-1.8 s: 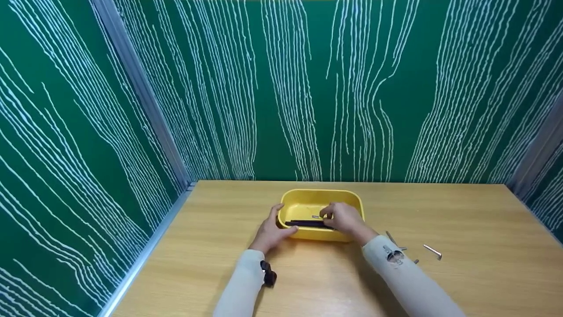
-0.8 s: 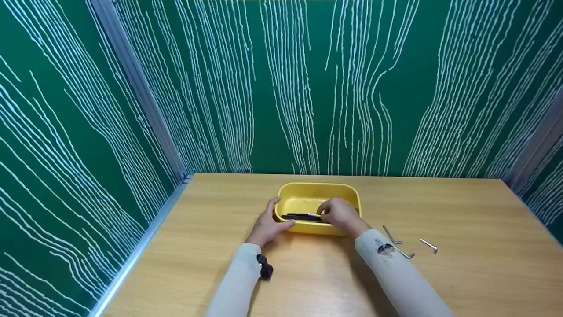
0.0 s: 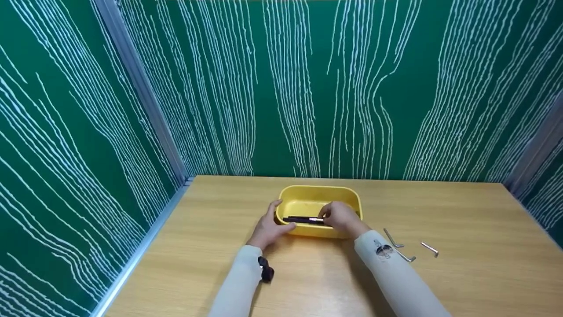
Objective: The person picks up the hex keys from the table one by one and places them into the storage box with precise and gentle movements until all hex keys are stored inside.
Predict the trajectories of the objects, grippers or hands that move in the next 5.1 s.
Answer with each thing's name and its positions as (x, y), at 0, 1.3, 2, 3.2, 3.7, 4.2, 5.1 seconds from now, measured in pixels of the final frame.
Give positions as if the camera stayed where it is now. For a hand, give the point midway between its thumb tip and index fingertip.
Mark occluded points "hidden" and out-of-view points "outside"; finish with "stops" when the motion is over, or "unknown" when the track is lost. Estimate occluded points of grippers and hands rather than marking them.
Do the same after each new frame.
small silver hex key: (317, 219) hidden hidden (334, 217) stops
right hand: (333, 218) (334, 219) (335, 212) (362, 205) (378, 211) (392, 224) (400, 239)

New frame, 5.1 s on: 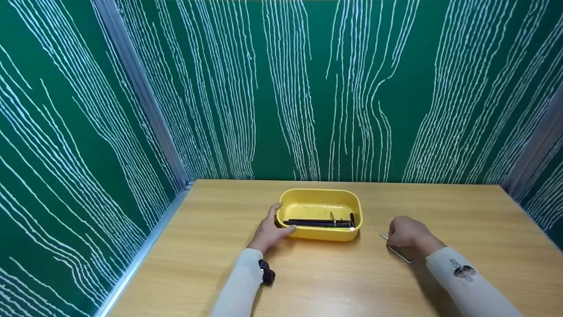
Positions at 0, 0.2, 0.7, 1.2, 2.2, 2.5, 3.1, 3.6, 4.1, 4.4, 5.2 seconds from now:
small silver hex key: (385, 238) (386, 238) (383, 228) (375, 215) (357, 204) (352, 205) (345, 205) (337, 209) (331, 212) (329, 214) (328, 217)
right hand: (400, 241) (400, 240) (399, 230) (393, 220) (373, 207) (370, 207) (361, 207) (354, 209) (348, 213) (345, 215) (344, 218)

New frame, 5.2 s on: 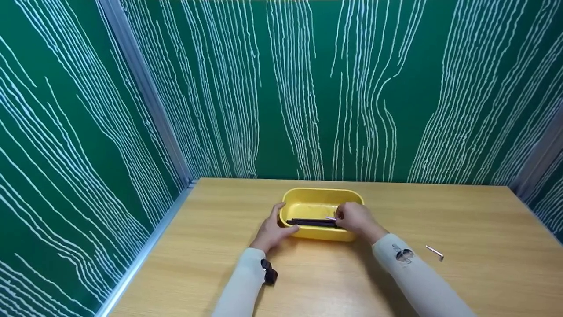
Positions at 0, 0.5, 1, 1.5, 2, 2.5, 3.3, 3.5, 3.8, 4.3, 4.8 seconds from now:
right hand: (348, 219) (349, 219) (349, 221) (349, 221) (349, 221) (347, 216) (364, 206) (368, 208) (373, 209) (385, 214) (395, 228)

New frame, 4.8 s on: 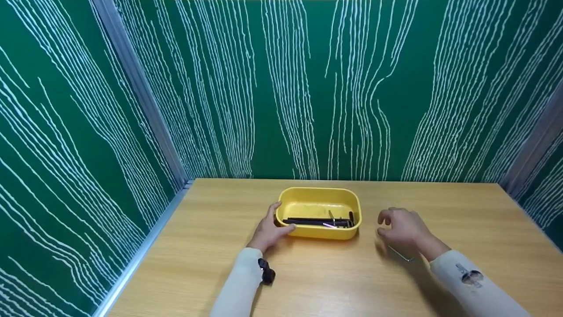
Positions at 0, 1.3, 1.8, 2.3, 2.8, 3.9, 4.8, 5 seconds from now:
small silver hex key: (401, 254) (395, 250) (390, 247) (390, 237) (385, 228) (372, 217) (354, 212) (351, 213)
right hand: (389, 225) (406, 248) (403, 249) (401, 238) (397, 231) (383, 219) (366, 213) (363, 213)

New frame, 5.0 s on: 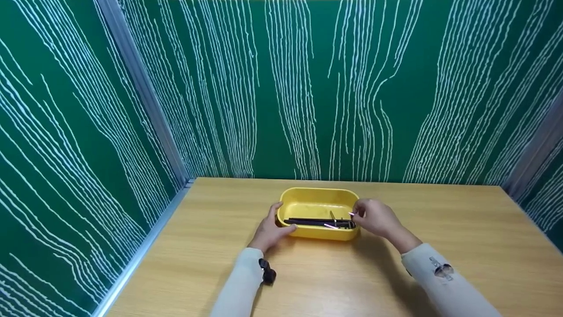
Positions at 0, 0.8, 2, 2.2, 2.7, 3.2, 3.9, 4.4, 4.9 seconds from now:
small silver hex key: (354, 214) (339, 216) (333, 215) (333, 214) (331, 216) (330, 219) stops
right hand: (364, 214) (352, 216) (344, 214) (344, 214) (342, 216) (342, 218) stops

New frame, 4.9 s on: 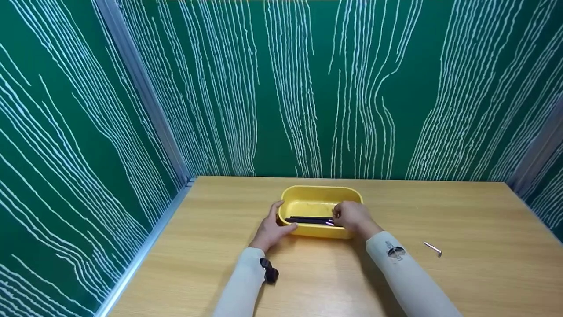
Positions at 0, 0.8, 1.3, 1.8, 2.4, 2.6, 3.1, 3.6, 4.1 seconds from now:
right hand: (346, 219) (345, 217) (344, 214) (342, 212) (343, 205) (345, 204) (352, 202) (358, 202) (367, 203)

